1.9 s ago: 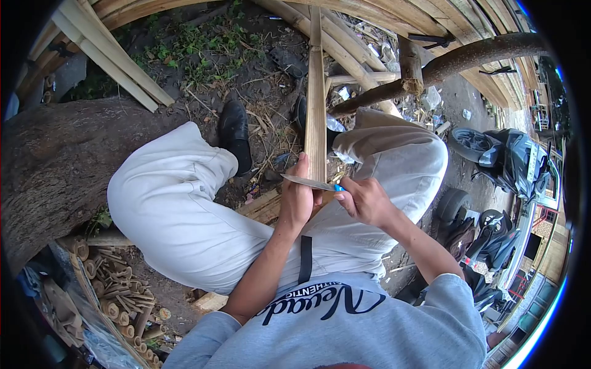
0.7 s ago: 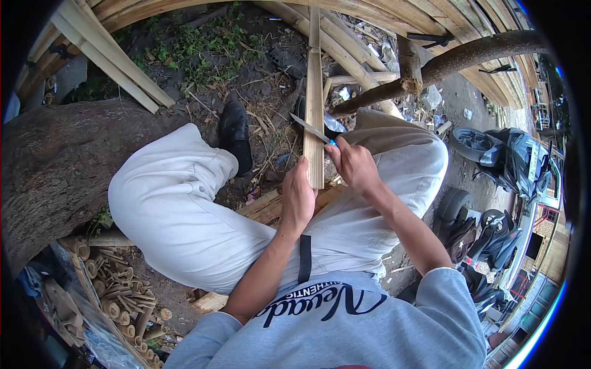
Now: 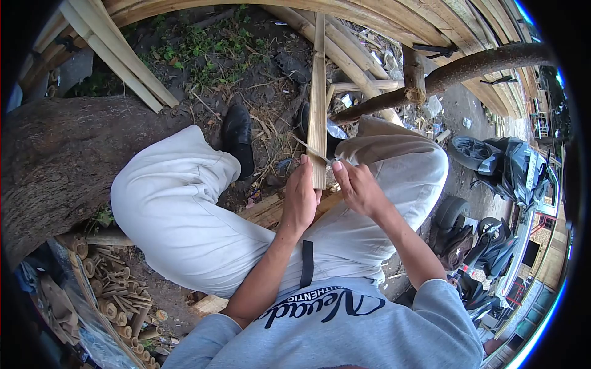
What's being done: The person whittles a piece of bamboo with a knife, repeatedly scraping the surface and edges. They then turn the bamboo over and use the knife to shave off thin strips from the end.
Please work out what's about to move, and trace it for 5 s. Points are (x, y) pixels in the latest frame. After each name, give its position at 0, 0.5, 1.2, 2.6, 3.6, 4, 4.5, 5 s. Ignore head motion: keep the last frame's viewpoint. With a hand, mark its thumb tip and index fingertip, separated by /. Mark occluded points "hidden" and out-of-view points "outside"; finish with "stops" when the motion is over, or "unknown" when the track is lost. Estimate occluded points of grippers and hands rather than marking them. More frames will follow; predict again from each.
long bamboo slat: (318, 109) (317, 102) (319, 95) (318, 100) (326, 108) (316, 106) stops
knife with blue handle: (325, 160) (352, 110) (343, 138) (336, 122) (333, 150) (324, 164) (318, 176) (319, 181)
left hand: (304, 157)/(322, 176) (307, 155)/(317, 172) (314, 157)/(311, 174) (301, 150)/(315, 170) (310, 158)/(320, 177) (297, 158)/(311, 178) (296, 159)/(312, 171) (290, 158)/(317, 177)
right hand: (334, 164)/(340, 178) (354, 117)/(364, 128) (350, 148)/(362, 156) (343, 131)/(353, 146) (336, 164)/(345, 171) (329, 177)/(334, 182) (325, 184)/(335, 187) (323, 191)/(330, 195)

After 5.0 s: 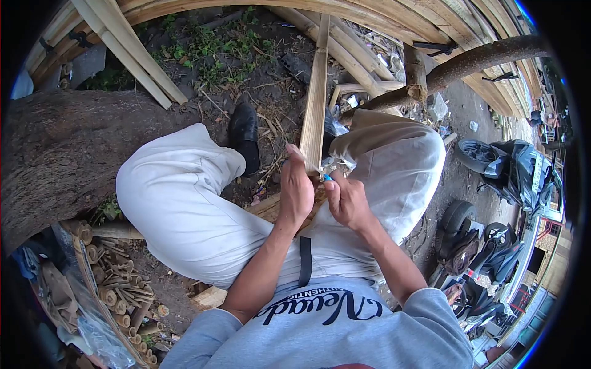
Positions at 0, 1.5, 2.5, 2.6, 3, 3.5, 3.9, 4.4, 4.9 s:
knife with blue handle: (319, 172) (318, 161) (316, 160) (317, 158) (330, 135) (320, 173) (319, 171) (316, 149) (323, 157)
left hand: (292, 147)/(318, 168) (293, 143)/(313, 170) (290, 145)/(308, 170) (288, 143)/(307, 171) (293, 145)/(315, 170) (287, 143)/(312, 172) (286, 145)/(311, 173) (295, 143)/(315, 163) (283, 141)/(306, 172)
right hand: (323, 181)/(330, 186) (323, 173)/(330, 178) (320, 170)/(328, 176) (321, 166)/(330, 171) (334, 147)/(343, 153) (326, 185)/(336, 186) (323, 183)/(335, 184) (320, 160)/(333, 165) (331, 167)/(342, 172)

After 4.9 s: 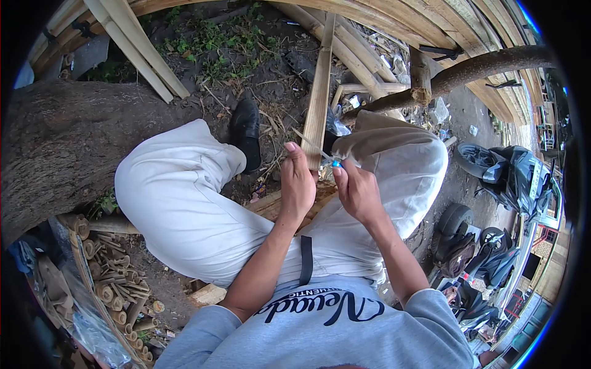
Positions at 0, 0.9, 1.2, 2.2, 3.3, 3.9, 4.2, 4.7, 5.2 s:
long bamboo slat: (319, 100) (314, 96) (323, 93) (320, 91) (316, 89) (317, 89) (319, 90) (315, 92) (313, 89)
knife with blue handle: (328, 157) (318, 141) (328, 152) (317, 148) (354, 69) (314, 146) (322, 106) (322, 129) (322, 152)
left hand: (289, 139)/(310, 171) (290, 142)/(309, 172) (321, 150)/(322, 175) (314, 148)/(322, 168) (316, 154)/(311, 167) (318, 155)/(315, 164) (316, 156)/(316, 172) (307, 143)/(321, 160) (304, 147)/(320, 163)
right hand: (335, 166)/(346, 172) (328, 149)/(344, 153) (336, 162)/(354, 163) (330, 156)/(343, 154) (351, 70)/(361, 75) (323, 154)/(339, 153) (328, 113)/(339, 114) (331, 135)/(343, 138) (332, 158)/(343, 157)

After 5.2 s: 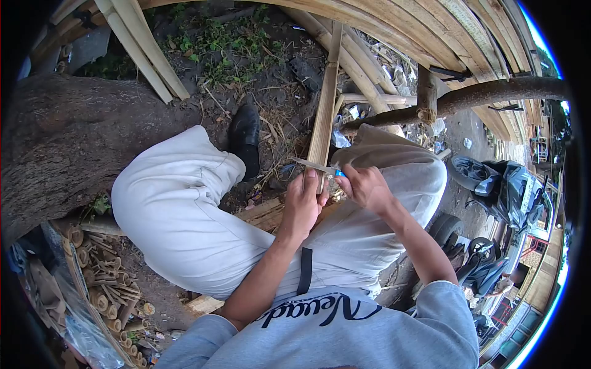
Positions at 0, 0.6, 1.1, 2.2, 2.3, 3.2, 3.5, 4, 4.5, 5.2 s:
long bamboo slat: (326, 106) (329, 112) (327, 111) (327, 108) (327, 109) (333, 114) (334, 113) (333, 114) (334, 118) (334, 122)
knife with blue handle: (328, 170) (335, 99) hidden (328, 144) (330, 145) (341, 109) (330, 174) (331, 187) stops
left hand: (314, 166)/(327, 182) (316, 168)/(330, 181) (308, 168)/(326, 177) (298, 165)/(324, 177) (298, 163)/(326, 180) (311, 166)/(330, 189) (308, 166)/(329, 186) (310, 167)/(332, 186) (320, 173)/(326, 187) (309, 165)/(325, 193)
right hand: (338, 176)/(349, 175) (339, 106)/(348, 111) (359, 93)/(358, 102) (333, 152)/(345, 160) (340, 152)/(352, 162) (348, 115)/(352, 126) (339, 185)/(347, 191) (338, 196)/(346, 203) (334, 194)/(343, 197) (344, 193)/(339, 208)

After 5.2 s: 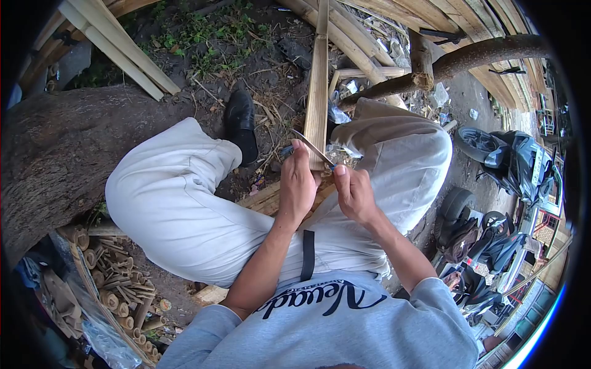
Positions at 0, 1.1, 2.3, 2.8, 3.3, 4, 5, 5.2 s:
long bamboo slat: (318, 92) (341, 86) (515, 196) (513, 194) (508, 206) (504, 201) (518, 213) (520, 218)
knife with blue handle: (326, 161) (353, 145) (437, 207) (474, 247) (469, 255) (460, 263) (460, 255) (457, 253)
left hand: (295, 140)/(317, 168) (303, 138)/(313, 144) (470, 249)/(476, 265) (479, 227)/(503, 240) (476, 236)/(489, 251) (467, 234)/(482, 248) (493, 241)/(495, 244) (495, 248)/(494, 250)
right hand: (336, 166)/(334, 183) (340, 157)/(339, 176) (432, 227)/(415, 229) (459, 274)/(447, 252) (455, 278)/(458, 259) (450, 281)/(458, 255) (447, 274)/(448, 261) (443, 272)/(446, 262)

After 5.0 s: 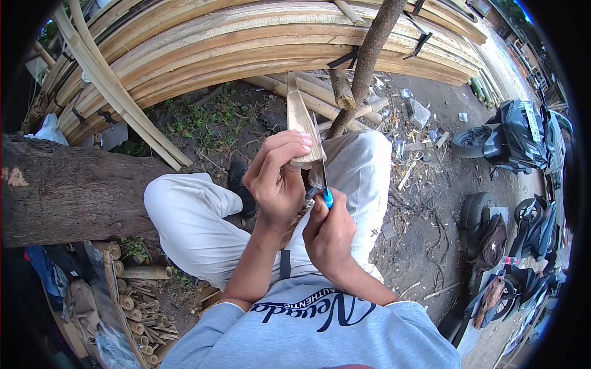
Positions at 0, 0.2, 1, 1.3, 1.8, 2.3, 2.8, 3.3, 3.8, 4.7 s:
long bamboo slat: (298, 115) (293, 115) (288, 117) (301, 117) (284, 132) (288, 132) (292, 106) (291, 105) (287, 134) (277, 129)
knife with blue handle: (325, 182) (321, 181) (325, 198) (312, 201) (292, 206) (296, 210) (301, 213) (297, 218) (298, 195) (325, 187)
left hand: (305, 145)/(303, 144) (301, 145)/(301, 147) (286, 104)/(265, 57) (344, 95)/(293, 78) (254, 106)/(266, 108) (264, 111)/(278, 110) (279, 112)/(282, 107) (282, 114)/(282, 108) (238, 141)/(271, 110) (277, 173)/(275, 155)
right hand: (317, 198)/(320, 191) (313, 199)/(319, 193) (305, 202)/(316, 199) (304, 207)/(317, 198) (279, 213)/(294, 206) (289, 217)/(300, 208) (282, 217)/(298, 213) (279, 220)/(294, 211) (291, 214)/(305, 207) (307, 203)/(310, 200)

